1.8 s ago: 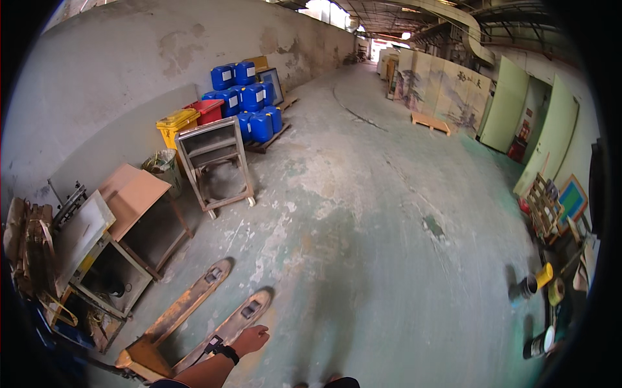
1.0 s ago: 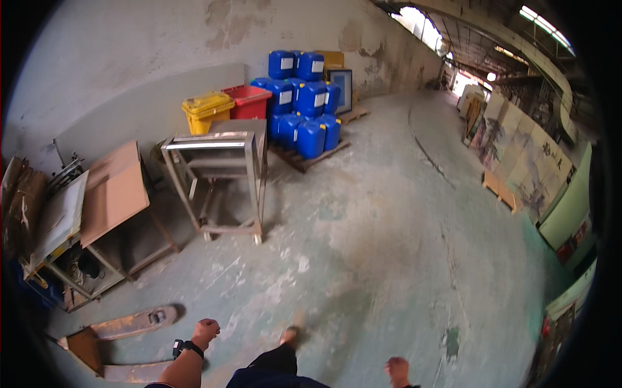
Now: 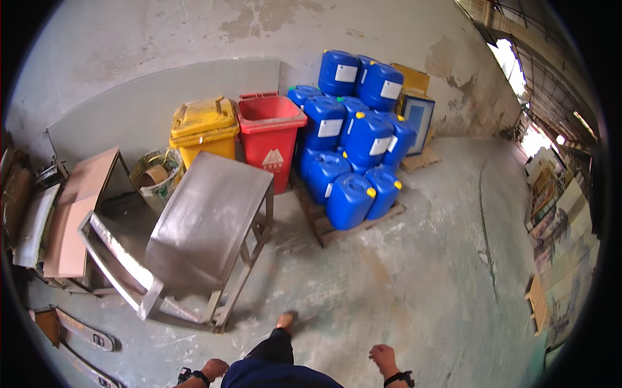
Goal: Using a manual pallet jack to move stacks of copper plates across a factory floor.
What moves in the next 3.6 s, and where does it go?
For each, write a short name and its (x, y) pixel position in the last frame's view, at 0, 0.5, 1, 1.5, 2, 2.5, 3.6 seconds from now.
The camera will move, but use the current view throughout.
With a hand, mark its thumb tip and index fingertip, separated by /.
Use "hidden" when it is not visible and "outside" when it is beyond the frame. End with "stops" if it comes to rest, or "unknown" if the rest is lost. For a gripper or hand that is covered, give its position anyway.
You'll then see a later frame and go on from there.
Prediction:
left hand: (225, 372)/(226, 369) (267, 265)/(266, 268) (275, 248)/(276, 252) (276, 218)/(276, 222) (266, 173)/(265, 179) (264, 176)/(265, 178) (285, 192)/(285, 194)
right hand: (372, 353)/(370, 352) (370, 293)/(367, 296) (376, 221)/(376, 225) (362, 194)/(361, 199) (360, 192)/(360, 196) (359, 199)/(358, 204) (363, 265)/(362, 269)

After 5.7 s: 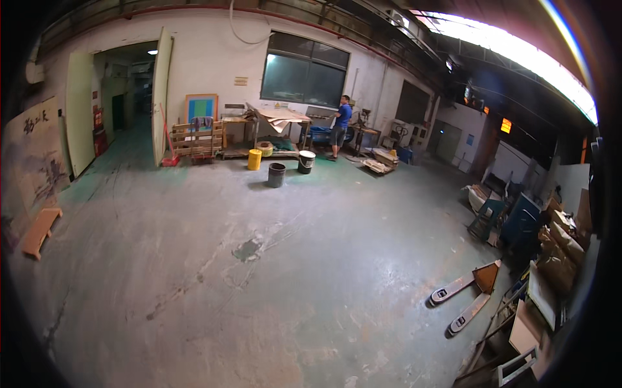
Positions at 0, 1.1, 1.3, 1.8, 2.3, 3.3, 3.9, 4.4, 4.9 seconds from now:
left hand: outside (152, 260)/(151, 263) (150, 237)/(147, 240) (169, 219)/(169, 221) (172, 182)/(171, 185) (150, 101)/(152, 102) (131, 99)/(132, 100) (125, 97)/(124, 99) (128, 95)/(128, 96)
right hand: outside (225, 243)/(228, 249) (222, 220)/(224, 227) (226, 194)/(227, 199) (220, 168)/(220, 171) (170, 145)/(171, 146) (157, 148)/(158, 149) (146, 135)/(145, 135) (145, 131)/(145, 132)

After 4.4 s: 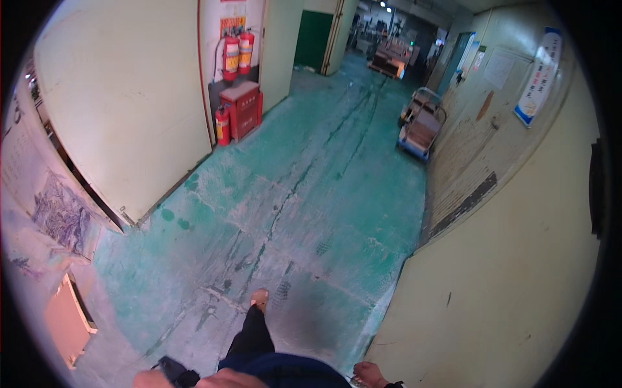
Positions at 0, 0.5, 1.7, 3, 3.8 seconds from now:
left hand: outside (336, 66)/(333, 76) (392, 40)/(396, 41) (401, 30)/(402, 31) (413, 47)/(413, 47)
right hand: (356, 369)/(354, 370) (360, 314)/(359, 318) (398, 137)/(398, 140) (408, 91)/(407, 92) (411, 80)/(411, 82)

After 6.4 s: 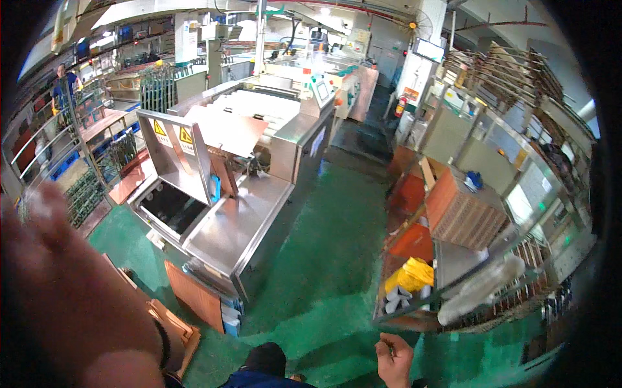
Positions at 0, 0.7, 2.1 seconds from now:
right hand: (382, 343)/(379, 342) (340, 230)/(338, 229) (402, 182)/(403, 185)

